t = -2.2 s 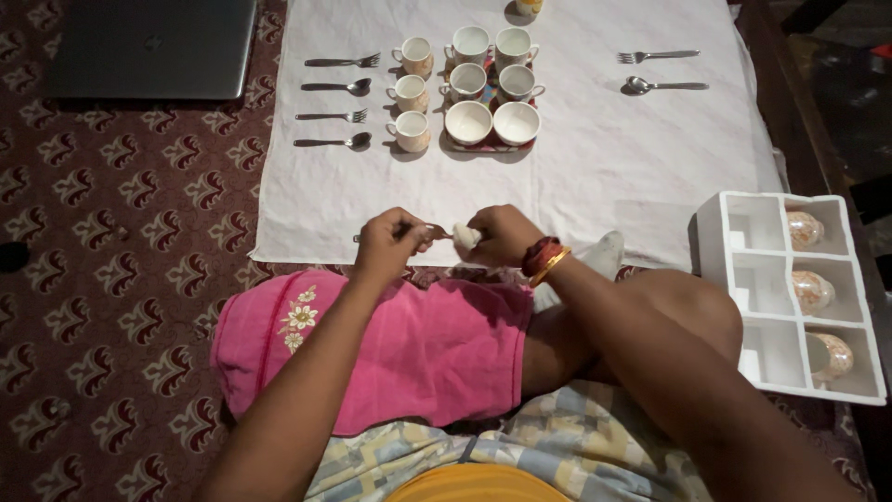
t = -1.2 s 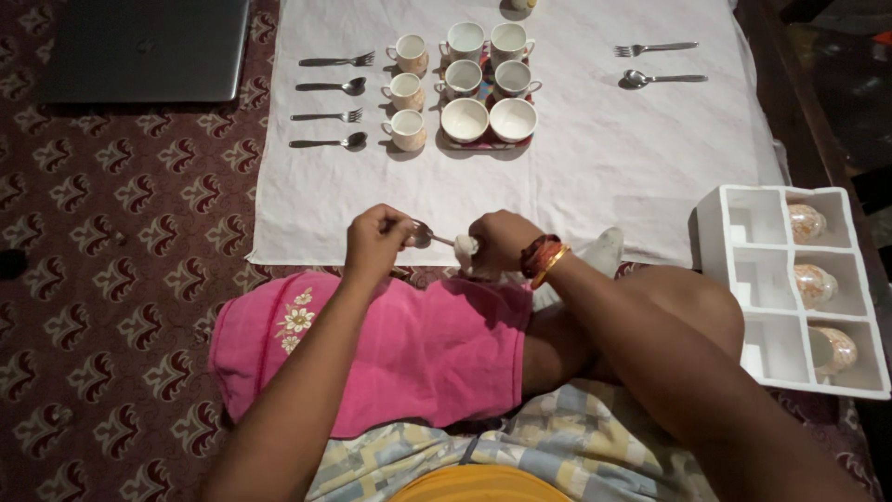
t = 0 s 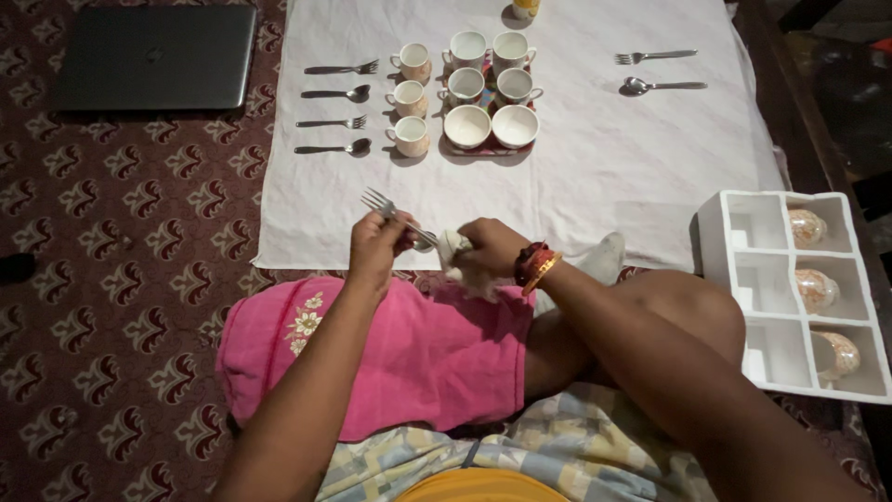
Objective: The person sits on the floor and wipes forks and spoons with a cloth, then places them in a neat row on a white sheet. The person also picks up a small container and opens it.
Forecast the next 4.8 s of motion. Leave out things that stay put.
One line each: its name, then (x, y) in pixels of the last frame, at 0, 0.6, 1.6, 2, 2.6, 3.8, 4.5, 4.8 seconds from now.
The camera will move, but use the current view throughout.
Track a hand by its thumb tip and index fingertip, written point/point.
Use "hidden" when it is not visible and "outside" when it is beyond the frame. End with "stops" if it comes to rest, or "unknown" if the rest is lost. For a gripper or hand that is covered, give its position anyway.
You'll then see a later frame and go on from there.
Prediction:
steel fork: (414, 227) (430, 235) (435, 251) (445, 251) (447, 257) (448, 252) (432, 242) (440, 258)
small white wiping cloth: (460, 259) (483, 192) (445, 244) (452, 247) (454, 262) (456, 249) (463, 223) (457, 238)
left hand: (397, 209)/(404, 214) (433, 242)/(433, 243) (443, 259)/(438, 259) (447, 266)/(447, 260) (452, 268)/(440, 267) (449, 264)/(444, 260) (433, 239)/(438, 241) (445, 257)/(450, 261)
right hand: (459, 262)/(463, 259) (480, 204)/(480, 194) (460, 256)/(445, 224) (462, 255)/(470, 250) (462, 271)/(468, 258) (466, 258)/(473, 252) (463, 228)/(463, 236) (457, 234)/(449, 233)

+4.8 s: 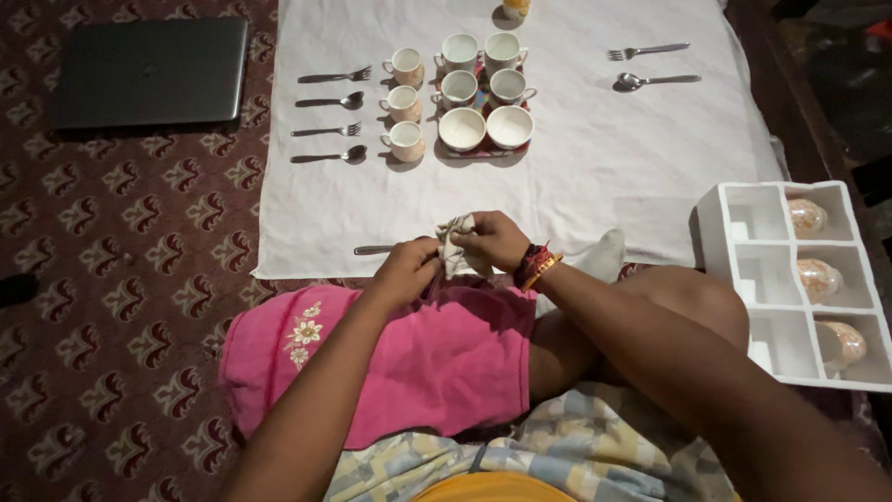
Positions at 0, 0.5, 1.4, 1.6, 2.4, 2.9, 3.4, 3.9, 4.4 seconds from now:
steel fork: (438, 262) (430, 244) (443, 244) (442, 248) (440, 255) (443, 241) (443, 239) (449, 222) (455, 228)
small white wiping cloth: (454, 241) (462, 216) (452, 244) (450, 248) (452, 257) (475, 240) (463, 239) (493, 206) (458, 223)
left hand: (442, 260)/(448, 264) (434, 237)/(439, 239) (440, 246)/(439, 239) (438, 250)/(441, 246) (433, 247)/(435, 250) (404, 225)/(407, 227) (414, 229)/(415, 232) (409, 230)/(411, 232) (444, 263)/(446, 260)
right hand: (454, 237)/(446, 236) (461, 211)/(457, 215) (450, 256)/(454, 256) (447, 259)/(452, 256) (450, 268)/(457, 265) (468, 251)/(481, 252) (460, 250)/(467, 247) (491, 215)/(486, 219) (452, 231)/(447, 226)

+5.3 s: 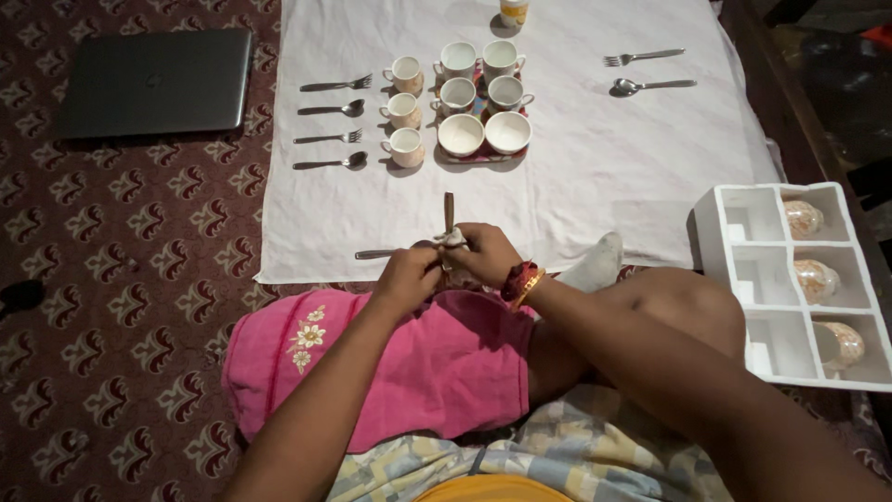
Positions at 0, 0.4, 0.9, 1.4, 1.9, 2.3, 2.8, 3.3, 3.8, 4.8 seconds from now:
steel fork: (449, 230) (438, 246) (428, 243) (430, 247) (415, 244) (394, 230) (418, 241) (413, 238) (424, 247) (418, 237)
small white wiping cloth: (450, 240) (449, 260) (448, 260) (455, 260) (455, 255) (464, 258) (447, 252) (459, 216) (449, 258) (444, 263)
left hand: (440, 265)/(445, 260) (435, 245)/(442, 246) (408, 226)/(419, 231) (408, 223)/(419, 230) (425, 239)/(429, 242) (401, 220)/(404, 224) (431, 238)/(434, 238) (420, 231)/(424, 232) (437, 248)/(442, 246) (431, 241)/(431, 233)
right hand: (445, 251)/(441, 245) (446, 268)/(456, 265) (445, 268)/(446, 270) (450, 272)/(454, 274) (450, 261)/(452, 260) (455, 266)/(465, 269) (439, 276)/(420, 247) (460, 233)/(452, 232) (449, 270)/(448, 270) (444, 277)/(442, 271)

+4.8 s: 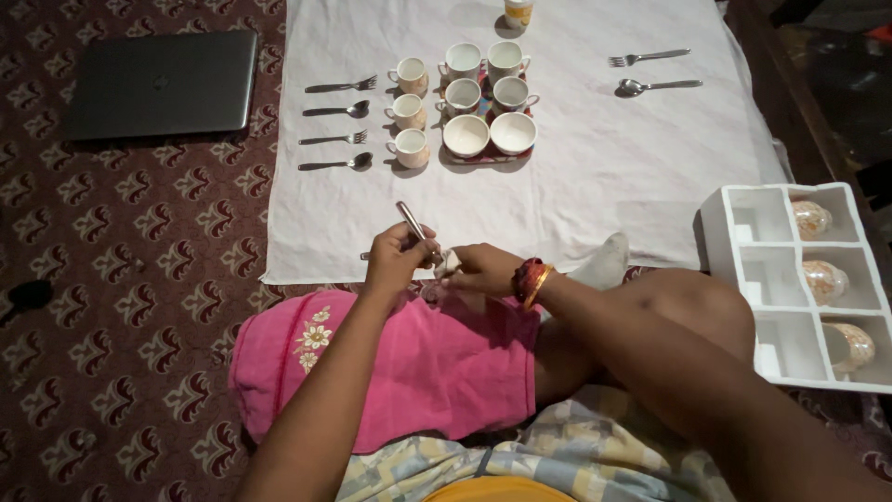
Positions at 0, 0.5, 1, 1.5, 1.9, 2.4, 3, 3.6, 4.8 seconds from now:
steel fork: (421, 237) (427, 231) (449, 241) (436, 214) (441, 256) (448, 259) (446, 247) (452, 246) (449, 240)
small white wiping cloth: (447, 264) (453, 255) (462, 230) (499, 202) (452, 262) (455, 264) (453, 254) (474, 249) (472, 240)
left hand: (434, 241)/(434, 234) (433, 236)/(437, 246) (448, 254)/(452, 258) (427, 235)/(428, 242) (441, 257)/(440, 253) (447, 257)/(447, 254) (444, 251)/(445, 247) (423, 235)/(430, 238) (419, 231)/(426, 235)
right hand: (447, 278)/(445, 272) (453, 267)/(453, 266) (458, 239)/(453, 235) (495, 194)/(489, 192) (455, 282)/(450, 255) (454, 282)/(441, 248) (449, 266)/(449, 257) (469, 254)/(480, 258) (469, 250)/(475, 251)

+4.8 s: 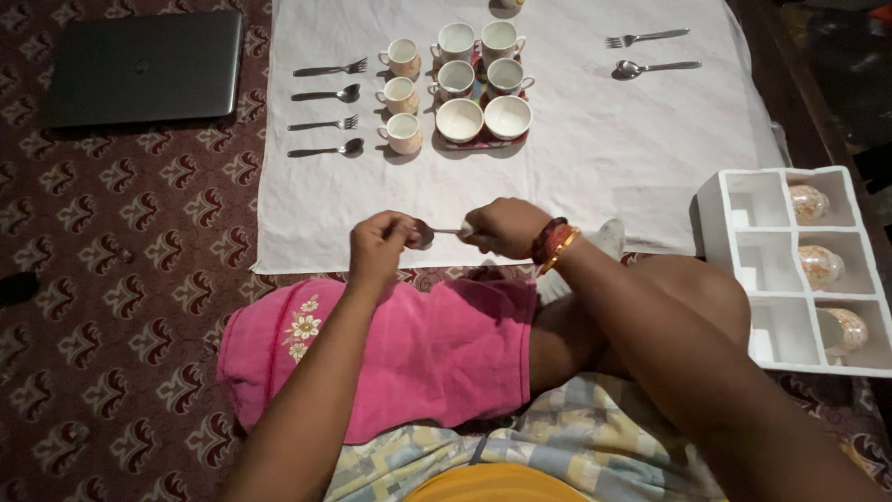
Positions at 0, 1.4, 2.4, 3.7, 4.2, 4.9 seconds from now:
steel fork: (443, 230) (452, 209) (488, 181) (469, 199) (615, 80) (674, 78)
small white wiping cloth: (467, 230) (459, 209) (531, 174) (490, 257) (588, 141) hidden
left hand: (412, 220)/(420, 225) (435, 244)/(444, 244) (421, 226)/(426, 240) (432, 232)/(436, 242) (376, 259)/(378, 250) (305, 310)/(301, 295)
right hand: (464, 240)/(471, 241) (455, 213)/(450, 212) (533, 145)/(526, 157) (453, 228)/(452, 231) (581, 101)/(580, 105) (639, 92)/(646, 101)

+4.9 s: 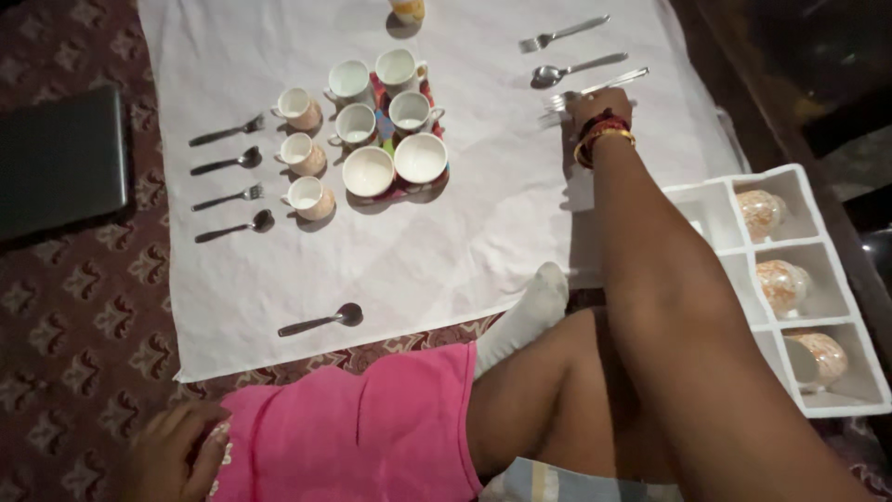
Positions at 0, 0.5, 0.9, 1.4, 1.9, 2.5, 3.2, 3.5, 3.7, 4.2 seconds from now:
steel fork: (596, 88) (591, 105) (591, 107) (589, 107) (590, 108) (589, 107) (590, 119) stops
small white wiping cloth: hidden hidden hidden hidden hidden hidden hidden (510, 124) (422, 227) (414, 266)
left hand: (225, 432)/(221, 412) (213, 440)/(214, 416) (211, 439)/(213, 416) (210, 438)/(210, 417) (215, 435)/(213, 415) (214, 435)/(214, 415) (210, 432)/(204, 421) (219, 448)/(214, 431) (224, 450)/(214, 434) (326, 328)/(332, 307)
right hand: (569, 99)/(579, 107) (569, 115)/(581, 122) (570, 116)/(581, 124) (572, 113)/(583, 121) (569, 116)/(583, 123) (574, 118)/(577, 107) (564, 112)/(571, 105) (502, 135)/(495, 111) (429, 242)/(420, 223) (404, 268)/(403, 259)

